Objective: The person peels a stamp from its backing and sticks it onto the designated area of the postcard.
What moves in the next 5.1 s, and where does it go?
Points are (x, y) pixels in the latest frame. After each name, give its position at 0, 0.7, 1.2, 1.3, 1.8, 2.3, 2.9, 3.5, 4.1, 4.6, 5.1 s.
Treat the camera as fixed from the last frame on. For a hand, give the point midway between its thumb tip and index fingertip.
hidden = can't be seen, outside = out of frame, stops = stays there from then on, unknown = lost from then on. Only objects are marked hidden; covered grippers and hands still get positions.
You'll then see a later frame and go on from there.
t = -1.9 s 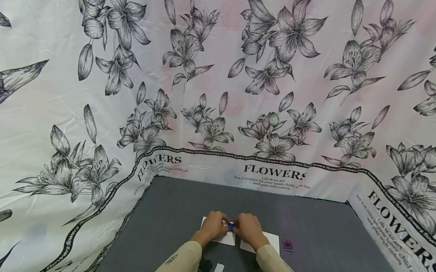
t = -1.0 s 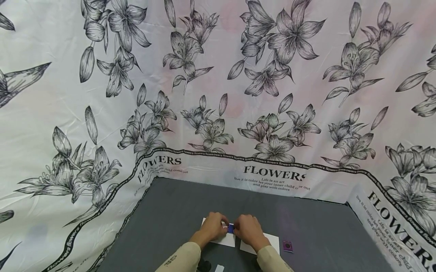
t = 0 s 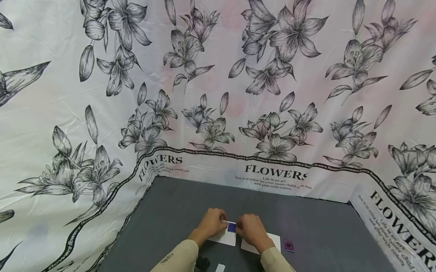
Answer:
left hand: (229, 221) (237, 216) (245, 223) (246, 225) (249, 231) (249, 236) stops
right hand: (240, 227) (250, 219) (258, 216) (260, 216) (269, 218) (278, 221) (287, 227) (292, 235) (294, 242) (297, 242) (299, 241)

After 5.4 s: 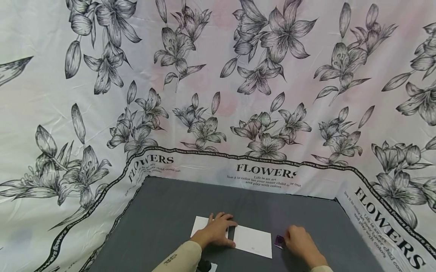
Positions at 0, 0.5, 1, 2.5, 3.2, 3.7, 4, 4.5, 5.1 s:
purple stamp: (280, 241) (275, 239) (268, 237) (256, 232) (252, 232) (252, 232) (253, 231) (251, 228) (250, 225)
right hand: (289, 237) (286, 235) (278, 232) (265, 228) (262, 230) (259, 232) (258, 231) stops

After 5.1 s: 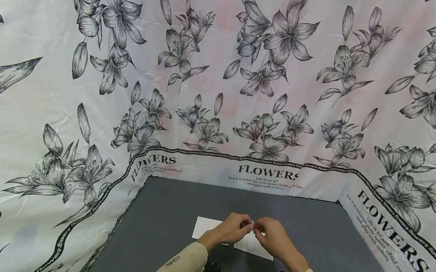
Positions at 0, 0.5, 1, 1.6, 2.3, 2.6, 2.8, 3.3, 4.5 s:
pale stamp backing paper: hidden hidden hidden hidden (256, 227) (256, 228) (257, 229) (263, 230) (257, 250)
right hand: (257, 230) (257, 231) (255, 230) (257, 230) (259, 229) (261, 228) (263, 229) (270, 230) (264, 248)

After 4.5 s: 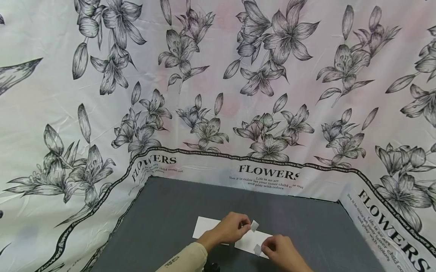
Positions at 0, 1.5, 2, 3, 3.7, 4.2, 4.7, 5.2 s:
pale stamp backing paper: (258, 249) hidden (256, 271) stops

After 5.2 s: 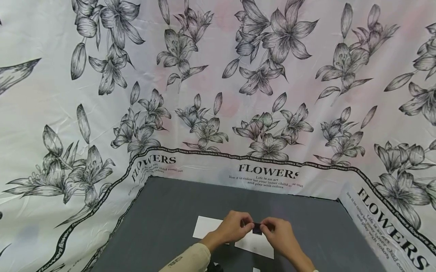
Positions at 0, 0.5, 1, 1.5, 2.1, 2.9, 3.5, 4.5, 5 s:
purple stamp: (258, 228) (264, 228) (266, 230) (268, 232) (268, 236) stops
left hand: (257, 224) (263, 223) (266, 226) (267, 228) (268, 231) stops
right hand: (263, 225) (269, 223) (272, 226) (275, 230) (275, 233) stops

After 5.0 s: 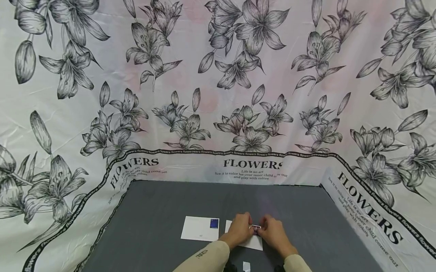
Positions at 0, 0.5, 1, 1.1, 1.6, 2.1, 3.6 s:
left hand: (254, 225) (256, 226) (257, 227) (257, 228) (256, 229) (256, 229) (245, 216)

